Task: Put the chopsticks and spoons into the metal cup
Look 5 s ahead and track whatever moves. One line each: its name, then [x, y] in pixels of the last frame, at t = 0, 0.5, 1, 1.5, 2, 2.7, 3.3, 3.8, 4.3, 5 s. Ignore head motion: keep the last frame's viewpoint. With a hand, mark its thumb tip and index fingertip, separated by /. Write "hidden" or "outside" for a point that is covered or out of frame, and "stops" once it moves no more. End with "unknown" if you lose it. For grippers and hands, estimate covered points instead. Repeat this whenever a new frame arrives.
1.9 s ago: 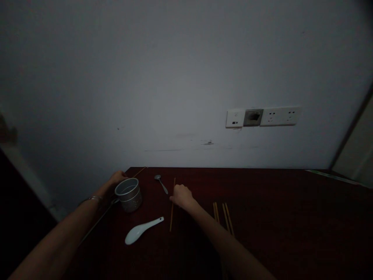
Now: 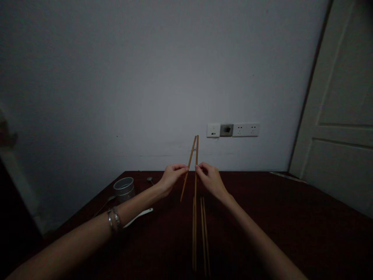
wooden chopstick: [188, 168] [202, 183] [207, 191] [216, 215] [217, 228] [218, 234] [215, 233] [212, 232] stops
wooden chopstick: [196, 168] [204, 183] [209, 191] [219, 215] [220, 229] [220, 235] [217, 233] [214, 232] stops
left hand: [189, 170]/[189, 170] [204, 184]/[204, 185] [209, 192]/[208, 192] [212, 188]/[209, 198] [213, 200]/[211, 206] [214, 207]/[210, 203] [197, 200]/[192, 207] [196, 201]/[192, 208] [178, 198]/[177, 199] [139, 217]/[140, 216]
right hand: [197, 166]/[197, 174] [203, 177]/[201, 183] [206, 184]/[207, 189] [214, 204]/[216, 212] [216, 215]/[222, 225] [215, 220]/[219, 223] [210, 213]/[215, 214] [208, 211]/[212, 214] [202, 198]/[207, 204] [200, 201]/[205, 209]

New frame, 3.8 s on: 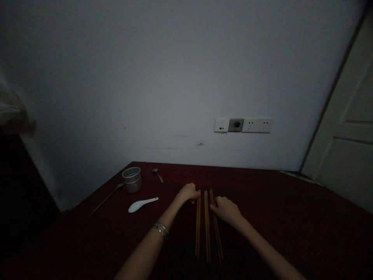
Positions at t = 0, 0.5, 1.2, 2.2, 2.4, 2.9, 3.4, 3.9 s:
white ceramic spoon: [142, 203] [142, 203] [144, 204] [205, 190] [214, 193] [222, 196] [220, 200] [221, 204]
left hand: [201, 193]/[196, 200] [183, 189]/[182, 190] [145, 204]/[146, 204] [206, 187]/[210, 186] [214, 188]/[218, 188] [187, 173]/[190, 171] [183, 179]/[186, 177] [184, 181]/[186, 179]
right hand: [212, 204]/[216, 207] [207, 191]/[211, 197] [204, 194]/[209, 202] [214, 176]/[209, 169] [217, 174]/[212, 172] [220, 178]/[221, 180] [219, 184]/[221, 187] [217, 188]/[221, 192]

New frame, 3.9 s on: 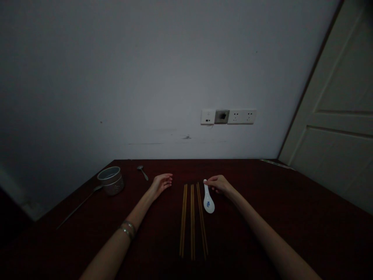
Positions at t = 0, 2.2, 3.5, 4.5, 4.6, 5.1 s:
long thin metal spoon: [81, 205] [81, 205] hidden [170, 160] [171, 162] [181, 163]
left hand: [169, 177]/[172, 175] [86, 189]/[84, 191] unknown
right hand: [204, 182]/[207, 185] [217, 181]/[216, 184] [216, 182]/[216, 185] [217, 182]/[215, 186] [216, 180]/[215, 184] [183, 178]/[178, 186]

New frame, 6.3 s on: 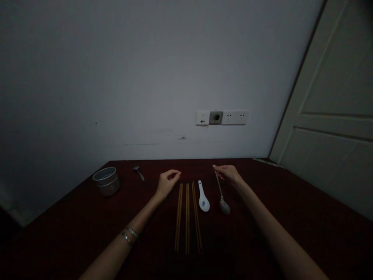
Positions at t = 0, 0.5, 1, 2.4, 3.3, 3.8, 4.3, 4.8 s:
long thin metal spoon: [221, 192] [216, 198] [213, 202] [212, 207] stops
shorter metal spoon: [139, 173] [139, 173] [139, 173] [139, 173] [139, 173] [139, 175] [139, 175] [148, 163]
left hand: [180, 173]/[181, 175] [168, 172]/[168, 176] [168, 173]/[169, 178] [168, 174]/[169, 178] [160, 169]/[162, 172] [140, 171]/[137, 171] [140, 171]/[138, 172] [151, 160]/[150, 163]
right hand: [213, 166]/[216, 171] [209, 173]/[213, 178] [206, 177]/[209, 182] [204, 186]/[208, 187] [215, 175]/[217, 182] stops

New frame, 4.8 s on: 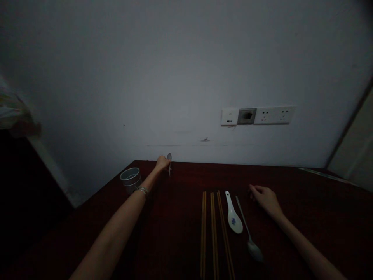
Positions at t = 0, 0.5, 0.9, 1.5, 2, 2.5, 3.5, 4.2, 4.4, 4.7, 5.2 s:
shorter metal spoon: [170, 164] [208, 171] [211, 170] [233, 144] [267, 150] [279, 176] [259, 223] [261, 228] stops
left hand: [172, 161]/[171, 164] [208, 161]/[208, 168] [209, 161]/[210, 166] [215, 167]/[218, 171] [203, 171]/[205, 175] [201, 171]/[204, 177] [201, 173]/[205, 179] [220, 187]/[222, 184] [220, 187]/[222, 184] [217, 184]/[220, 183] [208, 168]/[212, 167]
right hand: [250, 185]/[250, 195] [242, 173]/[241, 181] [216, 185]/[215, 186] [247, 159]/[245, 157] [293, 154]/[289, 151] [294, 160]/[296, 159] [246, 197]/[249, 196] [247, 201]/[252, 203] [247, 201]/[252, 203] [248, 201]/[253, 203] [250, 192]/[257, 201]

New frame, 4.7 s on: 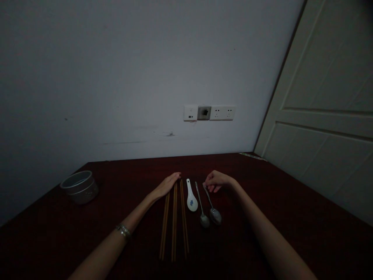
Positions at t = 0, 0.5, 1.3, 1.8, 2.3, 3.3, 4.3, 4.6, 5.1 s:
metal cup: [80, 187] [80, 187] [80, 187] [81, 188] [81, 189] [180, 163] [186, 167] stops
left hand: [178, 175]/[182, 174] [169, 161]/[174, 160] [56, 187]/[37, 168] unknown
right hand: [202, 185]/[207, 186] [205, 178]/[210, 183] [208, 177]/[211, 182] [210, 177]/[212, 181] [209, 176]/[212, 182] stops

